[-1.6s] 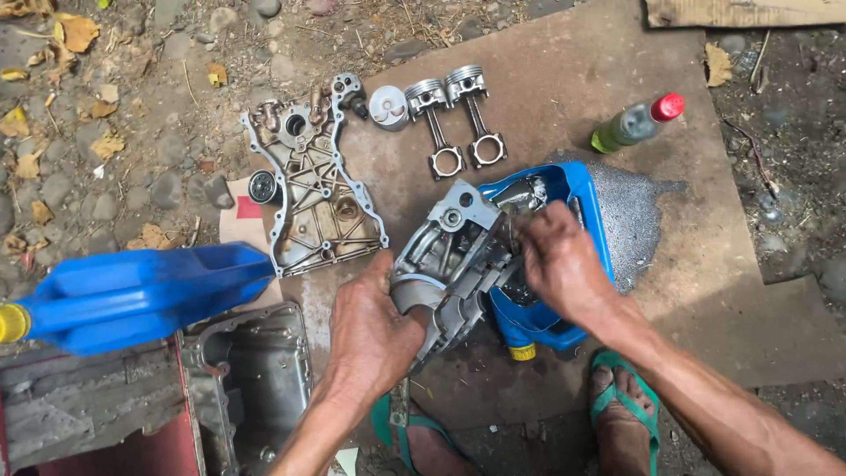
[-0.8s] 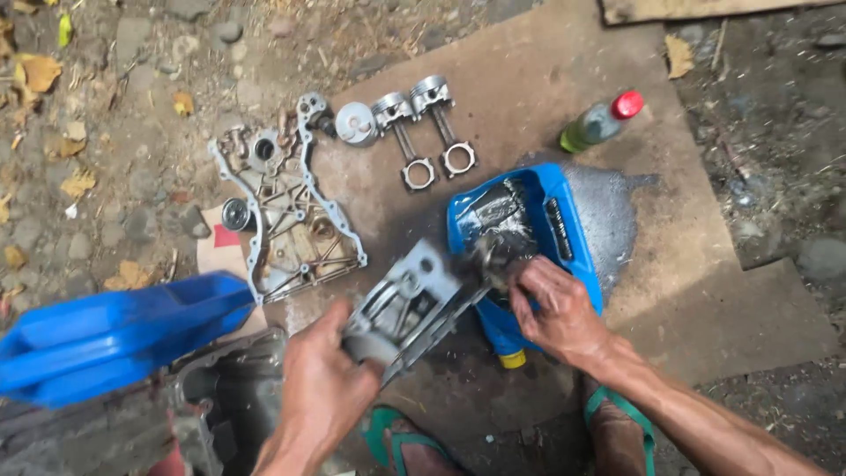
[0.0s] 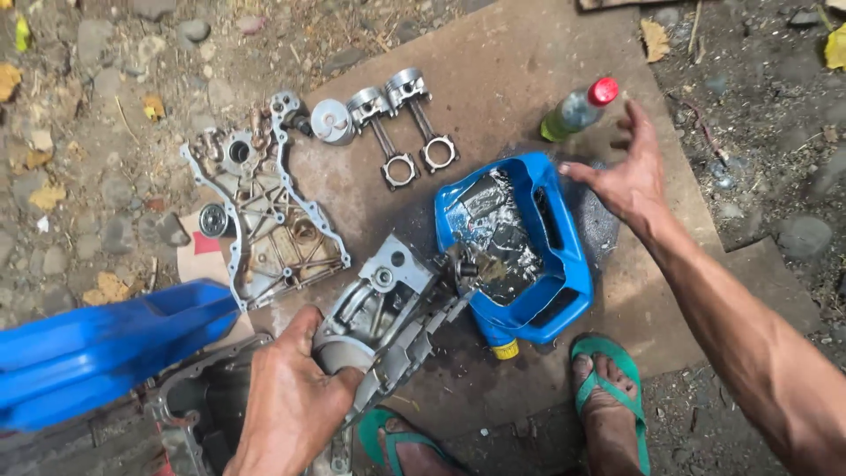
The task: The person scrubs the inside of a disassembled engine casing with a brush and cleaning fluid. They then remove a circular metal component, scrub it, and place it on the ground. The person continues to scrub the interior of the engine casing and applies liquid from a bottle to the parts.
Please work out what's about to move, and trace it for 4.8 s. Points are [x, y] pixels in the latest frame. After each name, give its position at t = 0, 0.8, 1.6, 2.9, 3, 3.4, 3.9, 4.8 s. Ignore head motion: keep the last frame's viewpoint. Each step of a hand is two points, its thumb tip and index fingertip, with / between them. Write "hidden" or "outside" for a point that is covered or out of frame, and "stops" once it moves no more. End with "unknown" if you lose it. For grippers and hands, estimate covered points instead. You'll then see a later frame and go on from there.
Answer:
grey metal engine casing: [393, 317] [415, 303] [436, 295] [405, 309] [401, 314] [402, 313] [398, 309] [407, 307]
clear bottle with red cap: [576, 111] [613, 303] [581, 294] [559, 308] [568, 295] [634, 183] [618, 158] [618, 158]
left hand: [346, 374]/[338, 341] [374, 352]/[360, 323] [388, 355]/[374, 320] [345, 351]/[347, 318] [342, 355]/[344, 323] [344, 342]/[345, 306] [354, 332]/[337, 295] [375, 325]/[335, 284]
right hand: [560, 170]/[631, 99] [653, 348]/[637, 306] [635, 334]/[630, 300] [612, 336]/[585, 311] [608, 332]/[581, 281] [615, 211]/[640, 180] [620, 206]/[647, 177] [521, 289]/[524, 289]

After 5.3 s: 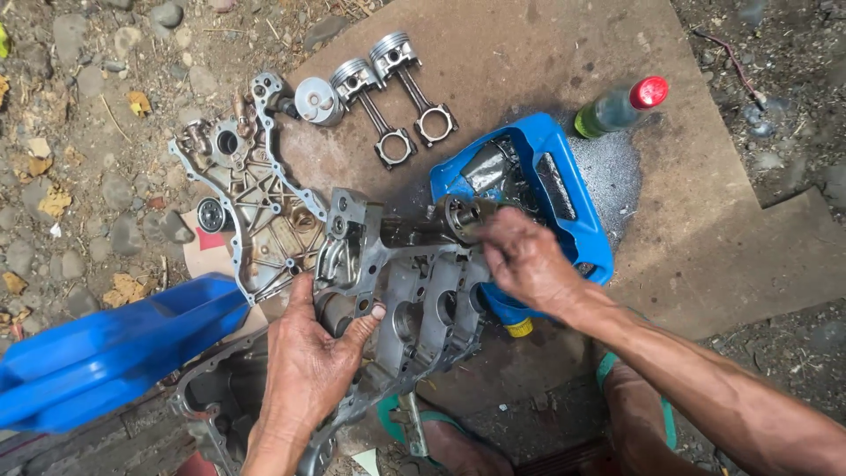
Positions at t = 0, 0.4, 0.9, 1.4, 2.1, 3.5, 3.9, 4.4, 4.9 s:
dirty yellowish sponge: hidden hidden [499, 244] hidden hidden [470, 241] [477, 247] [507, 254] [528, 259]
left hand: [372, 317]/[324, 285] [379, 322]/[341, 287] [372, 316]/[325, 286] [375, 319]/[330, 280] [373, 313]/[325, 270] [371, 331]/[351, 260] [372, 333]/[353, 259] [380, 328]/[343, 256] [385, 318]/[346, 254]
right hand: [494, 243]/[470, 233] [486, 202]/[473, 198] [526, 244]/[516, 245] [498, 210]/[507, 222] [530, 266]/[536, 269] [495, 244]/[474, 239] [503, 246]/[474, 240] [541, 275]/[546, 287] [546, 276]/[539, 289]

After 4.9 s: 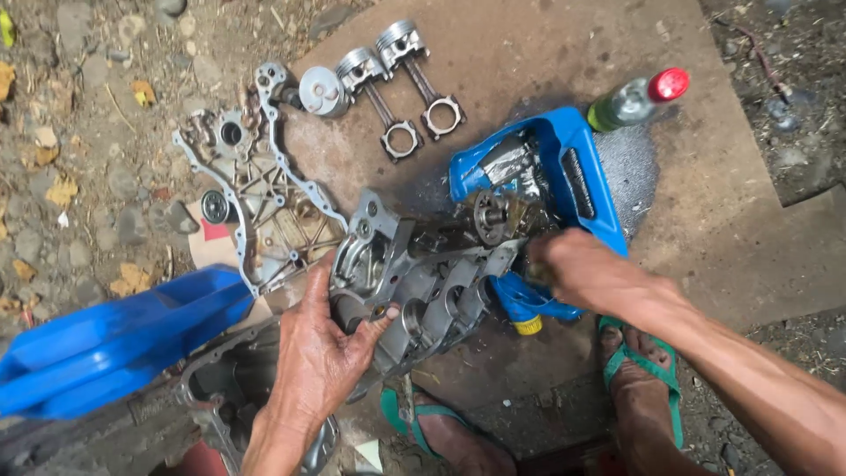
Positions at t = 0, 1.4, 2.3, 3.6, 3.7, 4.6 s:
grey metal engine casing: [416, 278] [413, 281] [426, 283] [432, 282] [437, 277] [415, 271]
dirty yellowish sponge: [535, 254] [481, 241] hidden hidden hidden [485, 263]
left hand: [387, 316]/[348, 250] [382, 326]/[359, 248] [374, 342]/[383, 312] [382, 353]/[379, 317] [383, 355]/[378, 316] [321, 342]/[326, 330]
right hand: [554, 272]/[546, 285] [502, 247]/[480, 231] [538, 248]/[539, 255] [538, 247]/[530, 242] [539, 243]/[532, 224] [500, 268]/[504, 263]

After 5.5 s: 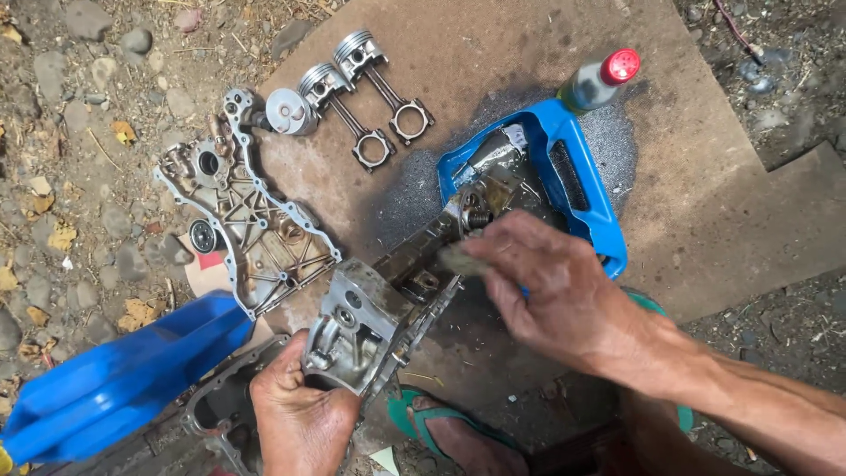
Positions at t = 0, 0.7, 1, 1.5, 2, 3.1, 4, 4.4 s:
grey metal engine casing: [397, 291] [383, 277] [372, 276] [389, 277] [389, 283] [408, 315] [400, 318] [396, 321]
dirty yellowish sponge: [463, 259] [504, 259] [514, 259] [455, 268] [536, 280] hidden hidden hidden
left hand: [362, 372]/[359, 350] [339, 386]/[324, 330] [340, 370]/[322, 341] [355, 379]/[341, 340] [357, 380]/[347, 331] [388, 367]/[372, 331] [388, 375]/[360, 343] [391, 371]/[363, 341]
right hand: [488, 272]/[451, 252] [538, 240]/[535, 230] [526, 256]/[515, 249] [485, 277]/[478, 269] [562, 246]/[552, 237] [504, 285]/[511, 271] [517, 267]/[512, 241] [546, 249]/[532, 229]

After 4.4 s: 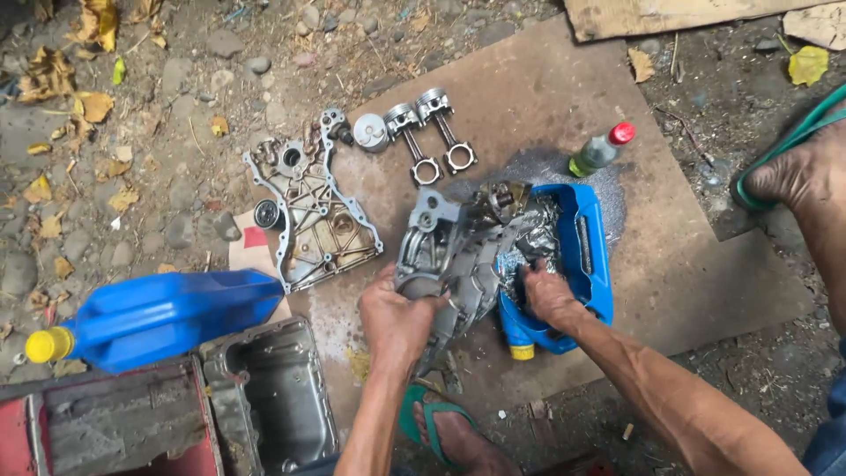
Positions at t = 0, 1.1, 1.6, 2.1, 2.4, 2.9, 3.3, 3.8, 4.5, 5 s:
dirty yellowish sponge: hidden [568, 252] [584, 227] stops
small grey-blue sandpaper piece: hidden hidden hidden hidden hidden hidden hidden [570, 282] [485, 236] [475, 239]
left hand: [444, 297]/[425, 272] [425, 265]/[392, 269] [412, 250]/[383, 262] [412, 249]/[383, 261] [411, 247]/[383, 260] [414, 249]/[384, 262] stops
right hand: [538, 291]/[527, 274] [572, 267]/[571, 265] [580, 256]/[582, 237] [559, 292]/[569, 284] [577, 301]/[578, 301] [572, 286]/[576, 273] [568, 295]/[572, 281] [564, 303]/[572, 292] [484, 244]/[490, 239] [473, 246]/[480, 238]

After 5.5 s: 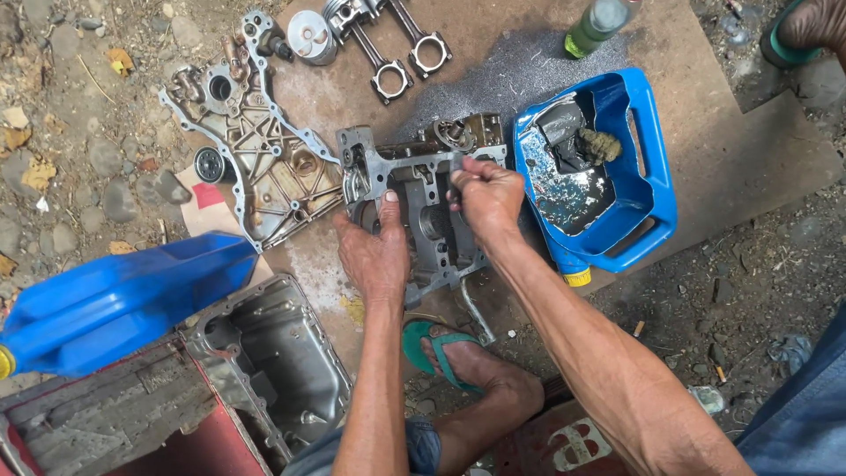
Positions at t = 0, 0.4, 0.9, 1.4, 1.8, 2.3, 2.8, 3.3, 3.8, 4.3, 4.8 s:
cut-open blue plastic jug basin: [594, 172] [594, 172] [594, 172] [610, 170] [628, 170] [636, 170] stops
small grey-blue sandpaper piece: [456, 167] [466, 163] [477, 175] [502, 160] [517, 159] [502, 160] [487, 165] [465, 163] [468, 169] [436, 193] [590, 186]
right hand: [459, 175]/[464, 165] [467, 174]/[470, 160] [477, 179]/[483, 164] [502, 172]/[506, 162] [515, 165]/[515, 154] [505, 169]/[507, 157] [488, 175]/[488, 159] [467, 174]/[469, 162] [477, 179]/[478, 166] [444, 207]/[435, 191] [595, 194]/[587, 180]

